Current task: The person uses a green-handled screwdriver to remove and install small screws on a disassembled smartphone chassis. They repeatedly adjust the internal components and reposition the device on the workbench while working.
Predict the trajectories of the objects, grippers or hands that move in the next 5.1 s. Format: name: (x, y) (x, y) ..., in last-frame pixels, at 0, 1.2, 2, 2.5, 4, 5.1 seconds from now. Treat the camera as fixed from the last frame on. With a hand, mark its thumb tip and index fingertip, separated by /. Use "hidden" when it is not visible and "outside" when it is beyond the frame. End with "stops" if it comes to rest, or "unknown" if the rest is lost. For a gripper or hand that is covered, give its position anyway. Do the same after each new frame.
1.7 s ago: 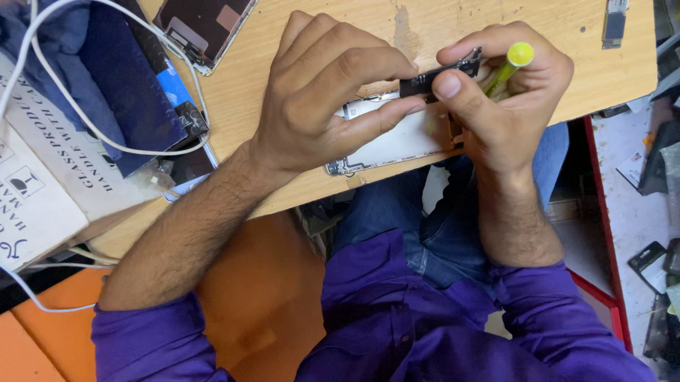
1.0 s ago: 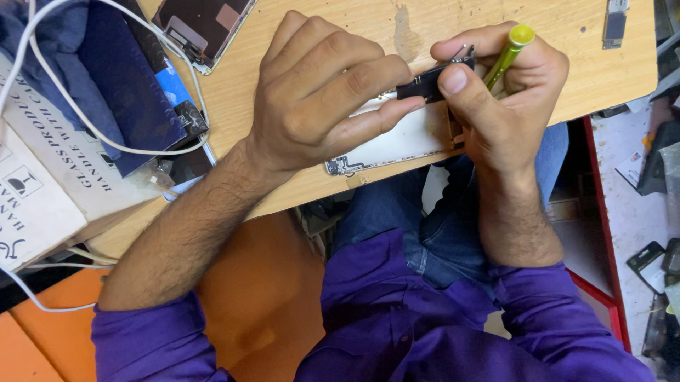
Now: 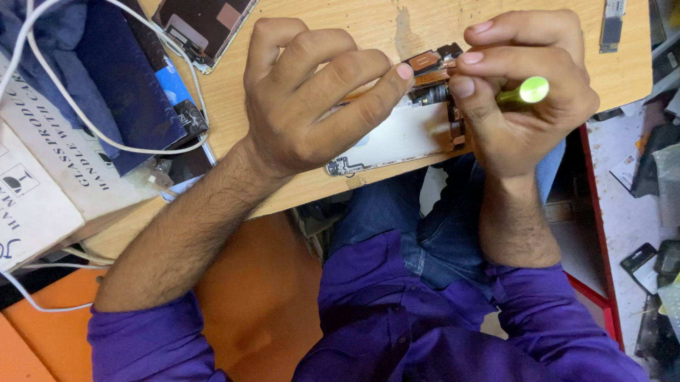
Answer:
green-handled screwdriver: (521, 93) (520, 87) (494, 114) (536, 106) (526, 53) (489, 74)
black phone speaker module: (430, 64) (423, 61) (421, 61) (423, 74) (432, 110) (434, 91)
open silver smartphone chassis: (396, 133) (396, 133) (396, 133) (396, 133) (412, 124) (416, 129)
left hand: (394, 79)/(403, 72) (374, 89)/(383, 99) (370, 89)/(389, 87) (377, 96)/(390, 103) (397, 120)/(399, 119) (401, 107)/(400, 102)
right hand: (454, 72)/(474, 53) (448, 73)/(484, 52) (449, 49)/(478, 47) (480, 64)/(499, 33) (462, 70)/(461, 59) (465, 92)/(458, 74)

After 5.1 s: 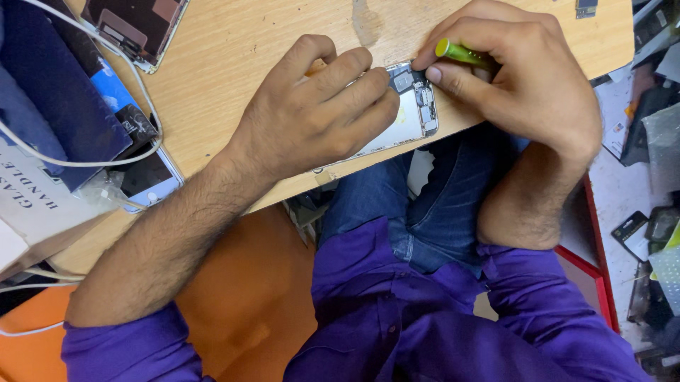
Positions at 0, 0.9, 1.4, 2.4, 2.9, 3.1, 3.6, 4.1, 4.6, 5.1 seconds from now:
green-handled screwdriver: (463, 55) (458, 54) (460, 60) (453, 63) (453, 63) (448, 63) (446, 58) (441, 59) stops
open silver smartphone chassis: (387, 123) (367, 125) (365, 128) (366, 126) (366, 126) (366, 127) (366, 126) (365, 127) (362, 130) (355, 129)
left hand: (370, 99)/(369, 93) (381, 109)/(381, 87) (360, 99)/(373, 92) (365, 95)/(368, 89) (365, 92)/(368, 84) (363, 95)/(364, 87) (364, 92)/(366, 80) (358, 93)/(372, 79) (360, 94)/(363, 85) (352, 94)/(351, 90)
right hand: (439, 76)/(430, 58) (433, 82)/(428, 57) (430, 86)/(424, 62) (428, 87)/(426, 65) (432, 82)/(430, 59) (429, 82)/(427, 59) (426, 78)/(424, 54) (429, 76)/(421, 59) (420, 79)/(420, 56) (414, 82)/(420, 65)

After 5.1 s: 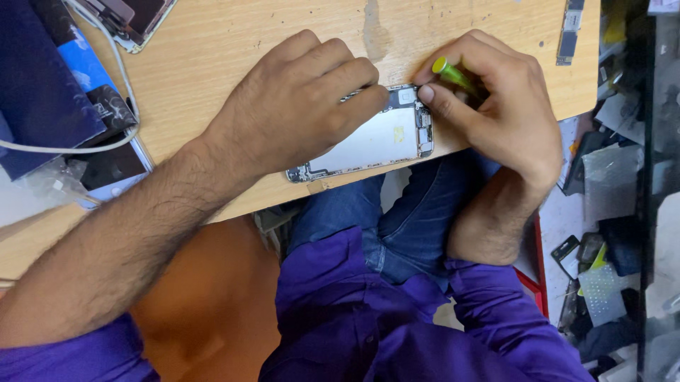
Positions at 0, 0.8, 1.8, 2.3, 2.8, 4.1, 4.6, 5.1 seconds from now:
green-handled screwdriver: (453, 74) (456, 66) (654, 292) outside hidden (519, 112) (406, 95) (413, 102)
black phone speaker module: (405, 97) (405, 94) (397, 57) (354, 32) (392, 42) (361, 63) (363, 64) (365, 67)
open silver smartphone chassis: (363, 136) (375, 128) (368, 95) (324, 72) (369, 87) (338, 110) (338, 113) (329, 115)
left hand: (361, 99)/(361, 95) (376, 158)/(376, 96) (355, 121)/(365, 59) (315, 107)/(331, 33) (349, 121)/(355, 46) (328, 79)/(328, 69) (332, 78)/(325, 70) (329, 75)/(336, 64)

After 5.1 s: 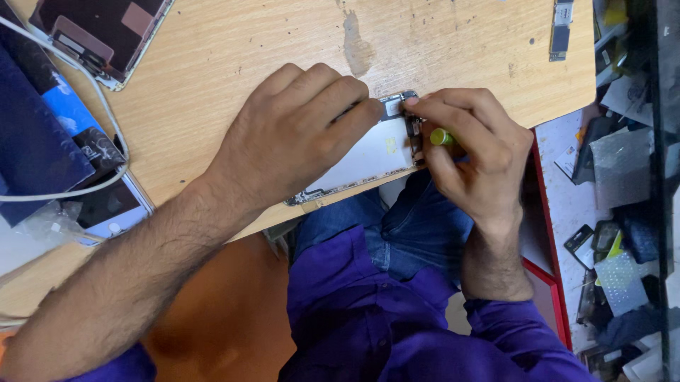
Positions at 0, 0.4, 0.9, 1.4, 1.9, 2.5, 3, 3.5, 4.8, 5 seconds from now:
green-handled screwdriver: (442, 138) (434, 145) (431, 146) (432, 144) (413, 154) (405, 148) (406, 145) (412, 155) (405, 155) (413, 158)
black phone speaker module: (394, 107) (392, 110) (386, 113) (386, 113) (380, 115) (373, 116) (375, 113) (375, 114) (379, 108) (375, 112)
open silver smartphone chassis: (359, 155) (356, 156) (351, 158) (354, 158) (351, 158) (351, 159) (355, 161) (355, 159) (363, 156) (380, 148)
left hand: (359, 117)/(366, 107) (352, 116)/(361, 107) (357, 124)/(355, 101) (347, 111)/(358, 100) (352, 111)/(355, 101) (350, 124)/(355, 97) (355, 131)/(351, 99) (353, 130)/(350, 105) (361, 149)/(362, 122) (369, 145)/(348, 142)
right hand: (437, 130)/(416, 107) (433, 132)/(411, 114) (426, 133)/(405, 110) (428, 132)/(403, 107) (396, 129)/(389, 115) (386, 131)/(388, 116) (389, 126)/(390, 116) (384, 124)/(385, 113) (390, 130)/(391, 119) (396, 130)/(383, 113)

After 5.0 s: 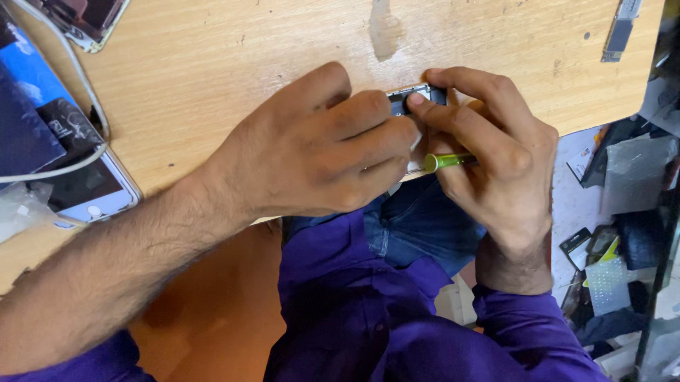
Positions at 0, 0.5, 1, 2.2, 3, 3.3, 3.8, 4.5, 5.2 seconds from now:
green-handled screwdriver: (448, 161) (447, 161) (451, 164) (448, 160) (510, 146) (645, 180) (498, 171) (474, 166) (488, 170)
black phone speaker module: (412, 101) (409, 98) (411, 100) (418, 92) (420, 91) (416, 95) (427, 92) (426, 98) (425, 98)
open silver smartphone chassis: (412, 146) (376, 121) (366, 124) (377, 126) (407, 134) (405, 136) (408, 141) stops
left hand: (401, 142)/(376, 136) (390, 135)/(384, 112) (391, 147)/(390, 121) (407, 151)/(382, 111) (410, 183)/(395, 105) (412, 184)/(397, 109) (400, 143)/(411, 102) (388, 134)/(404, 109) (406, 140)/(410, 104)
right hand: (432, 125)/(422, 104) (427, 120)/(415, 95) (416, 124)/(415, 101) (435, 112)/(418, 90) (495, 120)/(466, 89) (601, 162)/(608, 145) (483, 149)/(485, 136) (457, 146)/(453, 125) (469, 126)/(470, 113)

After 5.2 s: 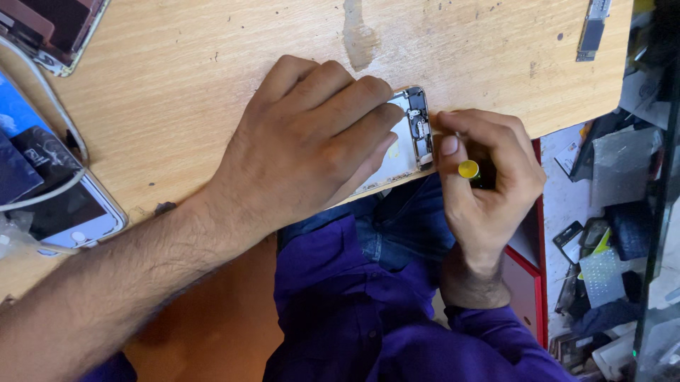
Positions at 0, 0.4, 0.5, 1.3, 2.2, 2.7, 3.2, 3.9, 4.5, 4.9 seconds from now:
green-handled screwdriver: (471, 171) (480, 143) (510, 131) (526, 126) (519, 132) (515, 133) (513, 135) (529, 135) (550, 122) (549, 134)
black phone speaker module: (404, 103) (403, 104) (401, 105) (403, 105) (403, 103) (403, 102) (406, 100) (421, 103) stops
open silver smartphone chassis: (391, 151) (390, 150) (390, 150) (391, 150) (392, 148) (392, 148) (396, 147) (396, 154) (391, 167) (399, 160)
left hand: (389, 145)/(390, 110) (383, 144)/(385, 114) (387, 138)/(390, 110) (380, 146)/(389, 110) (385, 138)/(391, 109) (386, 141)/(390, 106) (381, 148)/(391, 108) (386, 142)/(400, 119) (399, 143)/(406, 121) (381, 142)/(415, 117)
right hand: (451, 128)/(451, 116) (454, 117)/(461, 112) (491, 120)/(493, 102) (478, 124)/(621, 150) (475, 120)/(611, 154) (472, 124)/(607, 156) (470, 122)/(604, 158) (479, 124)/(615, 145) (486, 118)/(637, 123) (490, 120)/(646, 132)

